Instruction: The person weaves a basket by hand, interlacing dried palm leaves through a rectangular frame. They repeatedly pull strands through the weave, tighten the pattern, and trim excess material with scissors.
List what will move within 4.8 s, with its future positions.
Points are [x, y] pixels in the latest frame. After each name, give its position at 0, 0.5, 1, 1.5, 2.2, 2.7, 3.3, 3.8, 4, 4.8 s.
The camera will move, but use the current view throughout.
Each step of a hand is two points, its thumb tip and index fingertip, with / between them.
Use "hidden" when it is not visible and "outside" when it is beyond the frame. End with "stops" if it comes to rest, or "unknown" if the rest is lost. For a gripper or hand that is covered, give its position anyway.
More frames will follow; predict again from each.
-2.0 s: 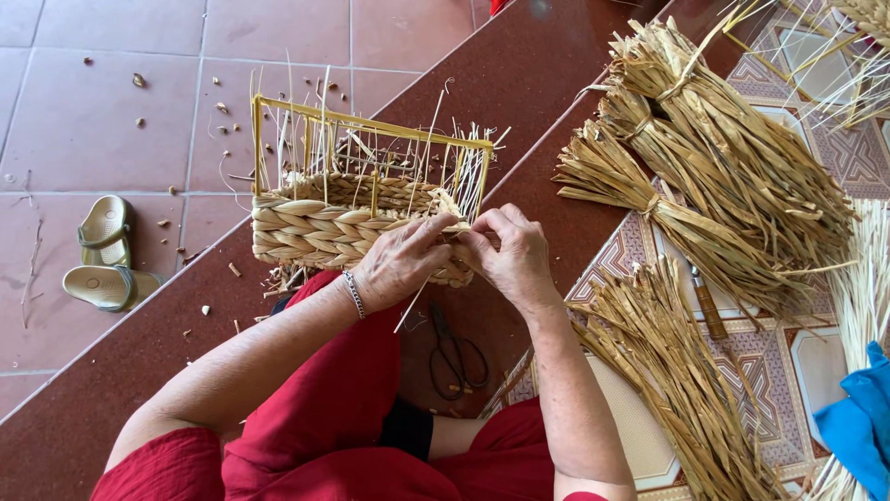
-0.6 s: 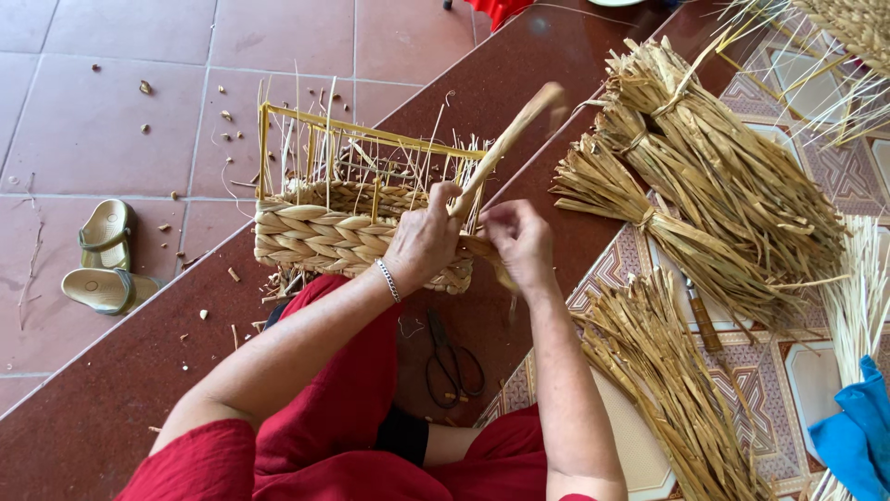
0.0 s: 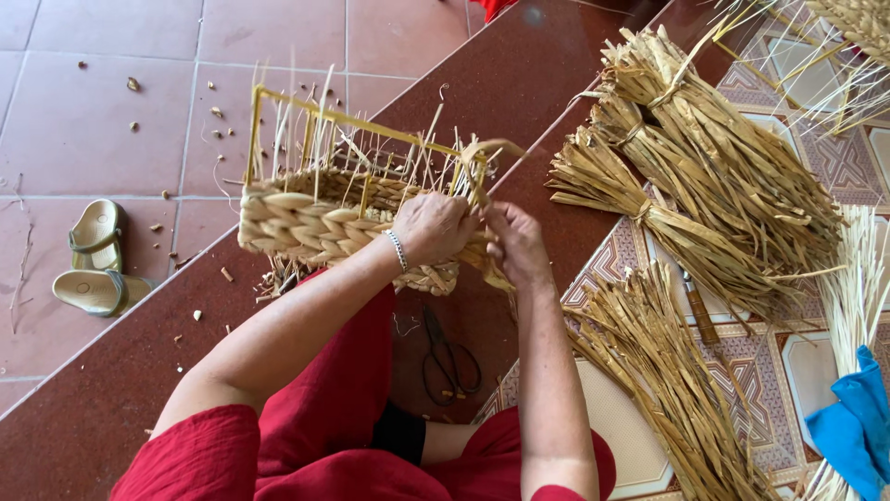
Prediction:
rectangular woven basket with yellow frame: [357, 198] [355, 205] [363, 204] [356, 204] [360, 201] [367, 200] [360, 200] [360, 191] [359, 200] [338, 202]
long dried leaf strand: [503, 147] [508, 221] [537, 274] [518, 295] [519, 293] [520, 294] [513, 297] [518, 308] [531, 306] [374, 363]
long dried leaf strand: [489, 267] [481, 318] stops
left hand: [477, 214]/[455, 230] [465, 215]/[455, 224] [474, 224]/[460, 181] [461, 161]/[470, 164] [459, 192]/[467, 203] [312, 200]/[325, 194] [271, 266]/[268, 259] [478, 178]/[468, 185] [444, 188]/[434, 204] [438, 231]/[443, 202]
right hand: [495, 207]/[486, 213] [542, 255]/[522, 284] [579, 276]/[567, 275] [568, 302]/[560, 299] [566, 305]/[556, 302] [578, 303]/[565, 300] [588, 301]/[573, 297] [575, 310]/[560, 304] [588, 302]/[572, 296] [381, 284]/[385, 262]

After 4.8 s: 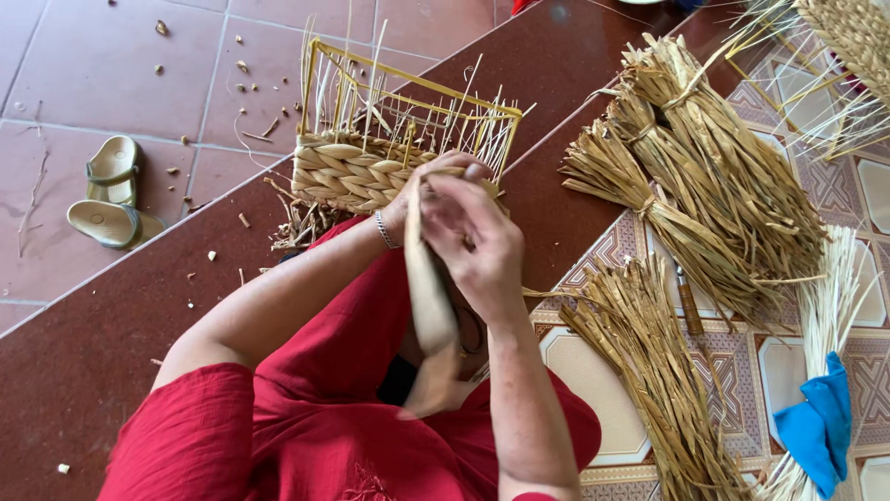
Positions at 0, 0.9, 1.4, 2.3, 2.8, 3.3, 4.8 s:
rectangular woven basket with yellow frame: [400, 146] [399, 163] [398, 167] [398, 174] [399, 167] [401, 152] [406, 167]
long dried leaf strand: [428, 292] [360, 226] [392, 277] [396, 281] [396, 281] [396, 281] [379, 183]
long dried leaf strand: [540, 294] [542, 175] [535, 206] [548, 222] [509, 157] [457, 172] [395, 238]
left hand: [485, 190]/[492, 164] [432, 189]/[449, 204] [484, 216]/[494, 203] [497, 185]/[485, 171] [482, 205]/[484, 178] [459, 236]/[459, 220] [214, 107]/[194, 82]
right hand: [435, 226]/[442, 205] [515, 197]/[507, 197] [509, 196]/[516, 196] [494, 198]/[515, 180] [500, 193]/[504, 187] [495, 182]/[496, 187] [491, 206]/[491, 193]

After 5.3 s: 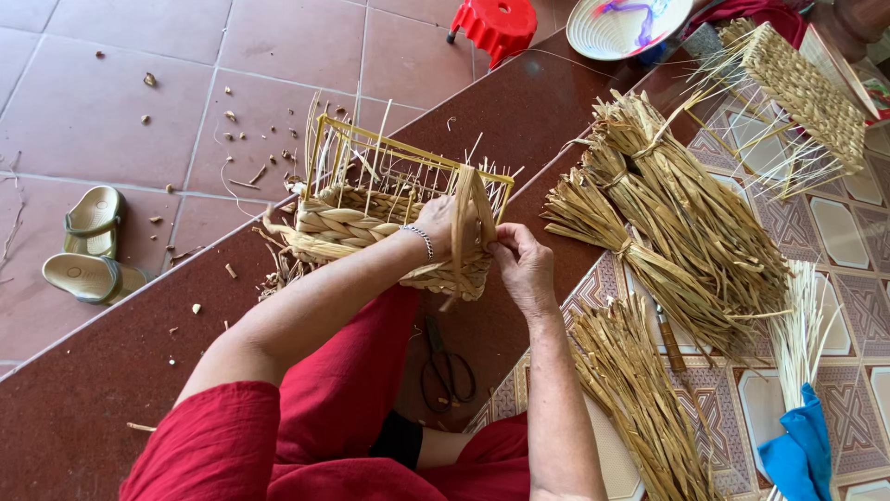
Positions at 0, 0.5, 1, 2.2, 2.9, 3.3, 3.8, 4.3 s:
long dried leaf strand: [348, 250] [298, 287] [389, 286] [389, 285] [338, 291] [400, 281] [378, 284] [381, 289]
long dried leaf strand: [463, 216] [396, 284] [409, 224] [429, 243] [451, 240] [425, 245] [336, 222] [340, 240]
left hand: [473, 236]/[468, 231] [470, 275]/[478, 262] [402, 231]/[423, 206] [438, 251]/[431, 249] [450, 261]/[456, 250] [430, 245]/[433, 220] [378, 235]/[376, 229] [410, 297]/[406, 286]
right hand: [489, 243]/[490, 232] [472, 239]/[469, 237] [476, 249]/[469, 240] [468, 244]/[469, 240] [470, 245]/[466, 238] [478, 244]/[475, 244] [474, 227]/[484, 227] [464, 239]/[462, 233]

